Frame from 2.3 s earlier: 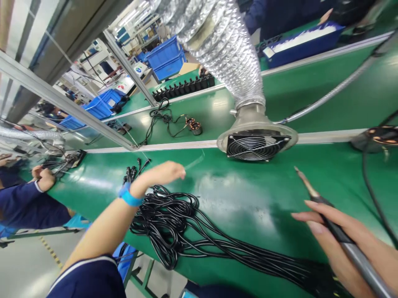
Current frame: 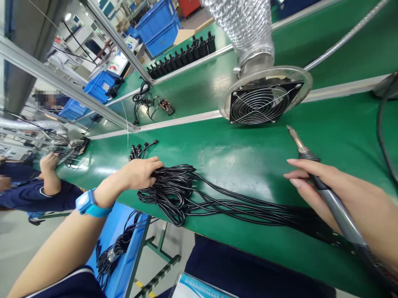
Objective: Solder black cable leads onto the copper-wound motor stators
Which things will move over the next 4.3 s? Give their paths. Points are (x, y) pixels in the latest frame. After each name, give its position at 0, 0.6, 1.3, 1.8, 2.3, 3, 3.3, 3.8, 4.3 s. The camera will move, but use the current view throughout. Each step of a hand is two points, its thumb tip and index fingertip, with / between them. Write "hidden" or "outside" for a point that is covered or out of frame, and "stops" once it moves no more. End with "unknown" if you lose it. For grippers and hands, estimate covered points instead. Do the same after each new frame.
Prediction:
soldering iron: (323, 190) (325, 190) (326, 188) (342, 187) hidden (383, 103) (339, 162) (290, 180) (301, 176)
coiled black power cable: (176, 174) (179, 169) (180, 168) (173, 148) stops
copper-wound motor stator: (388, 86) (388, 86) (388, 86) (388, 86) (388, 86) (369, 107) (284, 163) (274, 172) (280, 170)
thin solder wire: (127, 132) (132, 138) (143, 134) (132, 127) (195, 138) (196, 129) (184, 130) (179, 133) (187, 131)
left hand: (153, 176)/(162, 169) (157, 175)/(165, 173) (167, 172)/(168, 166) (170, 151)/(166, 152) (250, 187)/(248, 188) (262, 176)/(254, 185) (258, 159)/(258, 167) (255, 160)/(253, 166) (264, 162)/(251, 167)
right hand: (297, 180)/(288, 163) (299, 180)/(289, 165) (298, 176)/(289, 161) (312, 174)/(299, 158) outside (346, 114)/(366, 103) (314, 160)/(299, 144) (276, 178)/(270, 162) (274, 175)/(279, 160)

